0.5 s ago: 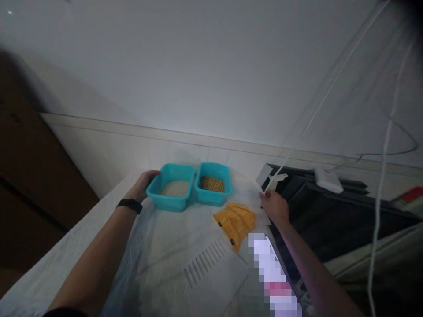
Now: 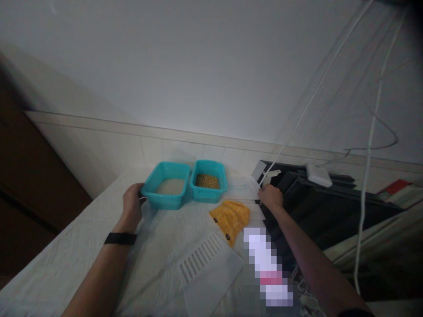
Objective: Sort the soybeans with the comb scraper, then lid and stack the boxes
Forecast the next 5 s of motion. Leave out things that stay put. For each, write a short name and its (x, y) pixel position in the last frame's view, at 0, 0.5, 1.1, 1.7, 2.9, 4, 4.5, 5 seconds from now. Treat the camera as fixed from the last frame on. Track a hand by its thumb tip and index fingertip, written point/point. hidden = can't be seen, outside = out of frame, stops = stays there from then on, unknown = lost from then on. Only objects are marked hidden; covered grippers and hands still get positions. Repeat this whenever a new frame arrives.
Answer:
teal box of white grains: (167, 186) (168, 186) (168, 186) (168, 186) (168, 186) (169, 195) (169, 191) (169, 191)
translucent lid with teal handle: (243, 188) (243, 189) (244, 190) (244, 188) (200, 145) (169, 181) stops
right hand: (261, 191)/(263, 192) (260, 192)/(262, 194) (262, 193)/(263, 194) (267, 190)/(265, 190) (218, 152)/(221, 153) (176, 198)/(175, 191) (236, 176)/(233, 175) (255, 193)/(255, 195)

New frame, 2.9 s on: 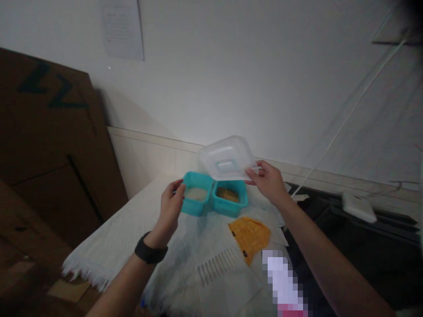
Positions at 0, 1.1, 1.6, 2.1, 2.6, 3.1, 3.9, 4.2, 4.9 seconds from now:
teal box of soybeans: (229, 196) (229, 196) (229, 196) (229, 196) (229, 196) (229, 196) (231, 199) (231, 199) (257, 200)
translucent lid with teal handle: (228, 159) (195, 187) (196, 188) (196, 186) (196, 186) (194, 184) (194, 184) (194, 184) hidden
translucent lid with teal handle: (266, 210) (266, 210) (266, 210) (265, 209) (276, 193) (235, 184) (234, 186) (235, 187) (261, 191)
left hand: (185, 184)/(185, 181) (175, 188)/(179, 184) (175, 185)/(176, 179) (214, 188)/(212, 180) (210, 183)/(208, 179) (210, 183)/(211, 177) (226, 193)/(224, 190) (227, 199)/(223, 192) unknown
right hand: (243, 167)/(245, 168) (199, 204)/(199, 197) (257, 193)/(255, 191) (277, 214)/(278, 217) (293, 193)/(295, 192) (243, 199)/(233, 193) (242, 176)/(243, 179) (238, 178)/(237, 181) (278, 194)/(276, 200)

